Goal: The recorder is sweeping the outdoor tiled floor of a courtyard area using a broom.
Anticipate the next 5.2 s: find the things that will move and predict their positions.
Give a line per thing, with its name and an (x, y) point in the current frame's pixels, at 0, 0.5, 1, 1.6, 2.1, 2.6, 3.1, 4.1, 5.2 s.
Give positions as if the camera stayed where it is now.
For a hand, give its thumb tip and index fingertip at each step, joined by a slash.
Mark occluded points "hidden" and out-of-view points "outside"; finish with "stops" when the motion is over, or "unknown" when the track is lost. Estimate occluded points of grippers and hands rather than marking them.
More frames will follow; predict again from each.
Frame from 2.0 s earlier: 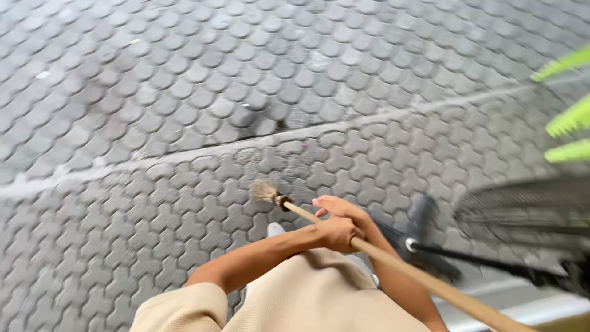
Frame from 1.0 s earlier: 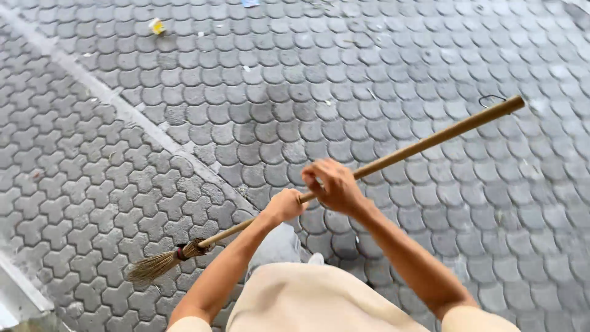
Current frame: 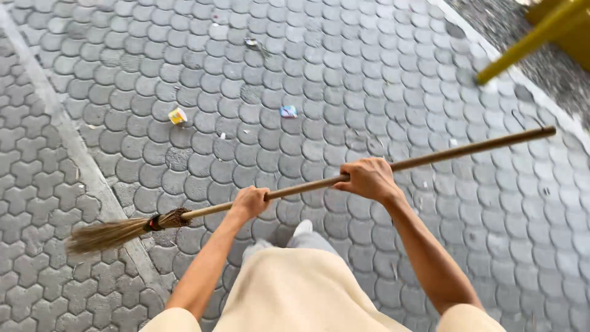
wooden-handled stick broom: (309, 186) (282, 69) outside outside outside outside outside outside outside
left hand: (268, 197)/(263, 200) (281, 80)/(282, 80) outside outside outside outside outside outside outside
right hand: (337, 187)/(348, 178) (293, 69)/(298, 70) outside outside outside outside outside outside outside

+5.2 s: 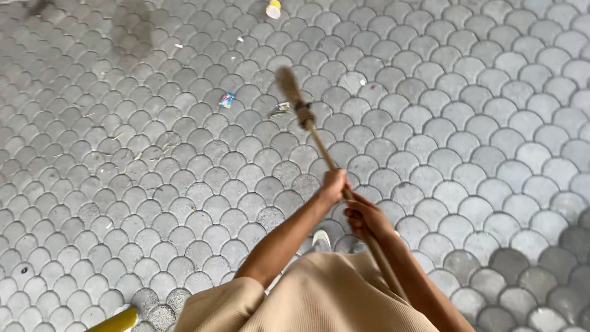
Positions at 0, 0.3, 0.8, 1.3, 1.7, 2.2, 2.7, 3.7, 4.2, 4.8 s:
wooden-handled stick broom: (342, 184) (410, 178) (371, 173) (498, 153) (391, 156) (490, 125) (377, 120) (414, 85) (376, 98) (461, 41)
left hand: (343, 172)/(347, 178) (412, 161)/(414, 168) (361, 165)/(364, 169) (494, 140)/(491, 149) (383, 152)/(381, 160) (488, 113)/(488, 121) (363, 117)/(368, 121) (410, 80)/(410, 88) (371, 101)/(371, 109) (460, 44)/(463, 51)
right hand: (351, 202)/(349, 191) (418, 188)/(418, 178) (387, 172)/(382, 166) (521, 153)/(517, 145) (412, 154)/(407, 149) (508, 117)/(509, 115) (404, 112)/(402, 110) (435, 75)/(433, 75) (391, 81)/(390, 78) (474, 24)/(475, 27)

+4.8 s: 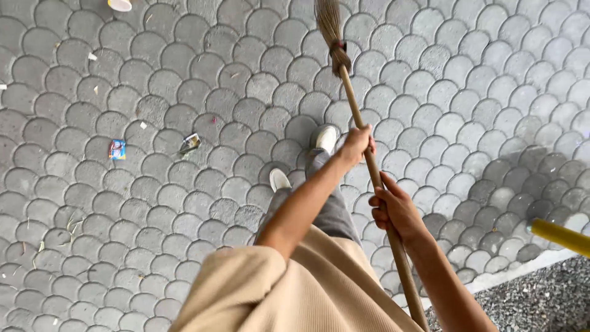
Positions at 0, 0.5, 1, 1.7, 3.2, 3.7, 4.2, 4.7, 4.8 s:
wooden-handled stick broom: (369, 155) (285, 137) (391, 118) (402, 77) (317, 2) (255, 28) outside outside outside
left hand: (369, 124)/(373, 137) (263, 118)/(275, 126) (389, 117)/(386, 114) (394, 57)/(398, 69) outside/(320, 2) (248, 28)/(258, 35) outside outside outside
right hand: (378, 189)/(380, 170) (315, 147)/(308, 134) (419, 121)/(413, 113) (426, 88)/(421, 77) outside (272, 21)/(267, 17) outside outside outside

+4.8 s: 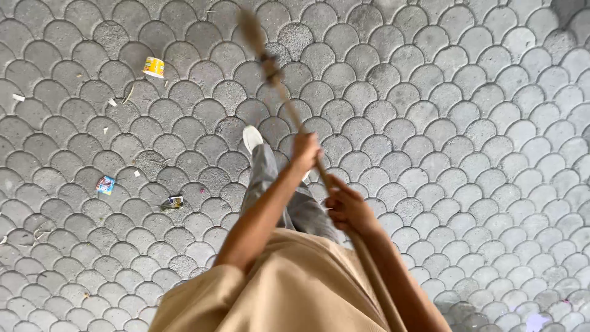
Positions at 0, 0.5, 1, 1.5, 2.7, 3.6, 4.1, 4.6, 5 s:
wooden-handled stick broom: (318, 164) (267, 151) (332, 101) (204, 123) (314, 46) (292, 25) outside (242, 12) outside
left hand: (316, 140)/(316, 138) (268, 134)/(270, 139) (338, 71)/(342, 81) (209, 113)/(213, 122) (320, 27)/(320, 40) (295, 22)/(295, 27) outside (235, 5)/(246, 19) outside
right hand: (335, 191)/(331, 175) (278, 152)/(270, 159) (330, 108)/(336, 95) (207, 128)/(204, 115) (314, 46)/(319, 34) (300, 21)/(295, 11) outside (248, 4)/outside outside

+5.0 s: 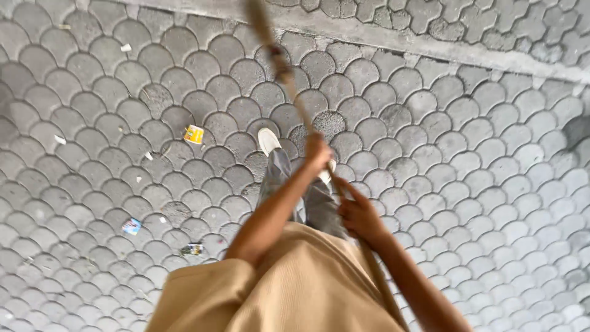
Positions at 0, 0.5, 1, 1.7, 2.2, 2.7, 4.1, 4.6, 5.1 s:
wooden-handled stick broom: (327, 168) (299, 188) (356, 198) (302, 235) (250, 228) (319, 239) (315, 150) (308, 126) (299, 74)
left hand: (313, 132)/(322, 142) (299, 163)/(301, 167) (354, 161)/(352, 165) (310, 196)/(312, 203) (260, 201)/(260, 210) (332, 210)/(330, 215) (303, 126)/(304, 132) (309, 104)/(310, 112) (304, 49)/(305, 57)
right hand: (338, 196)/(337, 178) (312, 209)/(306, 185) (373, 236)/(371, 214) (298, 273)/(304, 254) (252, 265)/(258, 248) (315, 272)/(322, 256) (347, 172)/(342, 159) (318, 139)/(318, 126) (296, 90)/(301, 72)

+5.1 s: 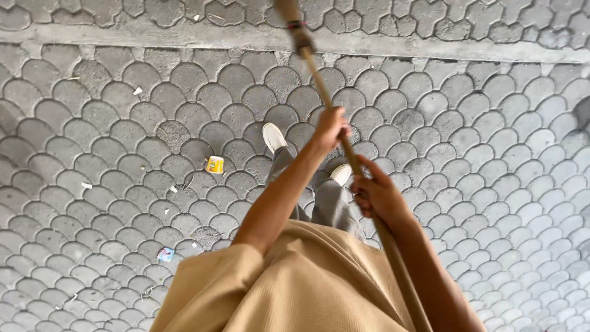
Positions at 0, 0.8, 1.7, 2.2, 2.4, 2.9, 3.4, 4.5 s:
wooden-handled stick broom: (345, 145) (342, 131) (369, 103) (340, 60) (427, 18) (303, 51) outside outside
left hand: (339, 110)/(341, 116) (339, 94)/(341, 102) (369, 73)/(368, 80) (324, 41)/(327, 51) outside/(410, 3) (280, 40)/(284, 46) outside outside
right hand: (358, 180)/(356, 157) (347, 165)/(352, 140) (375, 127)/(379, 113) (377, 75)/(371, 60) (462, 23)/(455, 8) (342, 50)/(330, 37) outside outside

